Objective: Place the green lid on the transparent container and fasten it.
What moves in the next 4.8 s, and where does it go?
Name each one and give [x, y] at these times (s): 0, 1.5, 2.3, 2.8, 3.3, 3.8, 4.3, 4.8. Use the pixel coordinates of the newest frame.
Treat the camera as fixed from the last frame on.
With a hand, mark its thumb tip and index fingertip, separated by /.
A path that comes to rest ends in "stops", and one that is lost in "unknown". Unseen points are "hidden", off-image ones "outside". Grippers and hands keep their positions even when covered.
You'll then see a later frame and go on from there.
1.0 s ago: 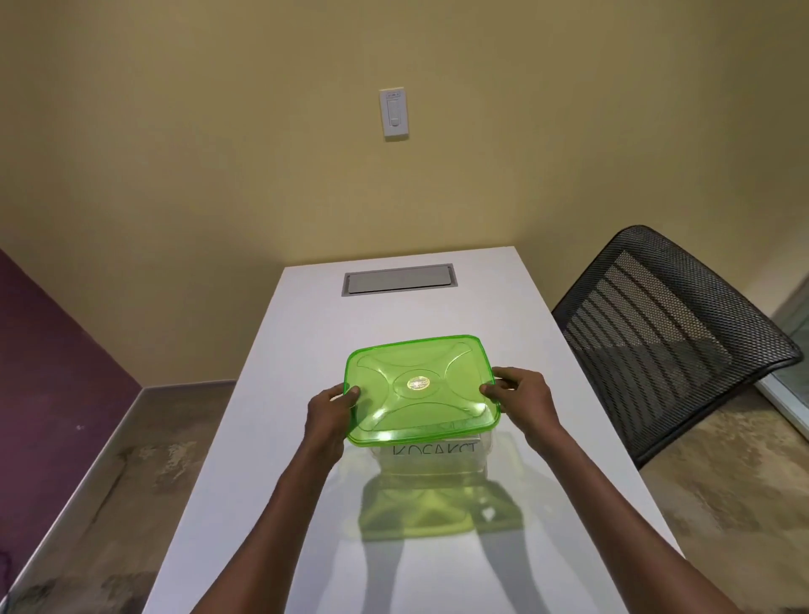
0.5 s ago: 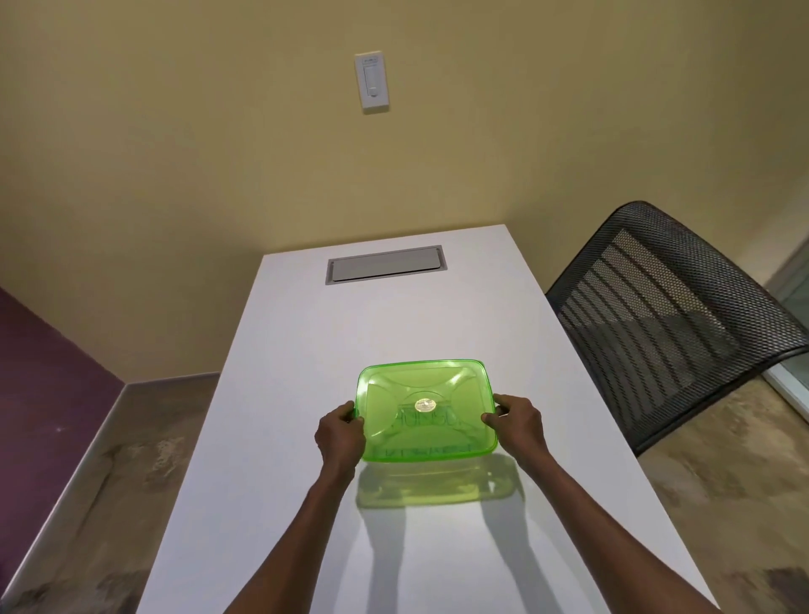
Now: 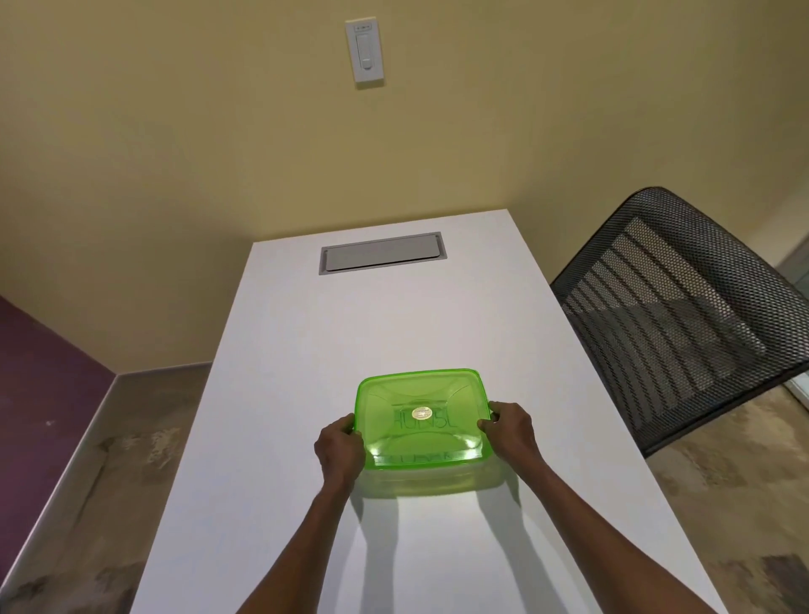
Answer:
left hand: [349, 446]/[353, 443] [365, 459]/[366, 461] [457, 419]/[422, 384] [461, 418]/[424, 387] [454, 420]/[421, 388] [360, 388]/[352, 389] [372, 390]/[368, 396] [370, 391]/[365, 393]
right hand: [479, 426]/[487, 426] [487, 458]/[504, 462] [475, 369]/[486, 385] [466, 377]/[480, 386] [467, 375]/[478, 382] [396, 366]/[405, 374] [365, 384]/[386, 375] [368, 383]/[387, 377]

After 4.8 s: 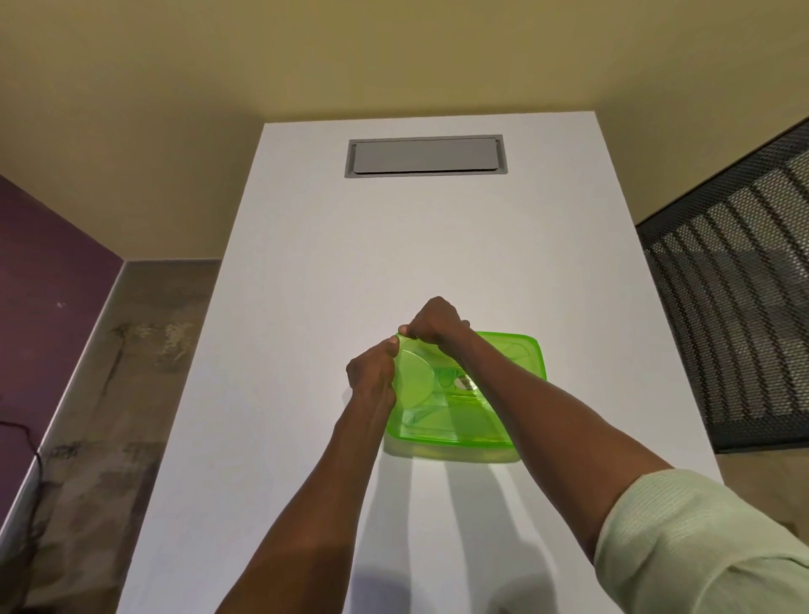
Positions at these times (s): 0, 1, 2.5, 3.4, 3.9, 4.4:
left hand: [405, 345]/[399, 347] [398, 366]/[387, 386] [396, 427]/[377, 411] [483, 443]/[460, 387] [482, 443]/[458, 390] [461, 384]/[431, 346]
right hand: [401, 331]/[424, 327] [410, 356]/[418, 342] [438, 456]/[423, 437] [532, 434]/[548, 443] [531, 433]/[549, 441] [496, 380]/[516, 344]

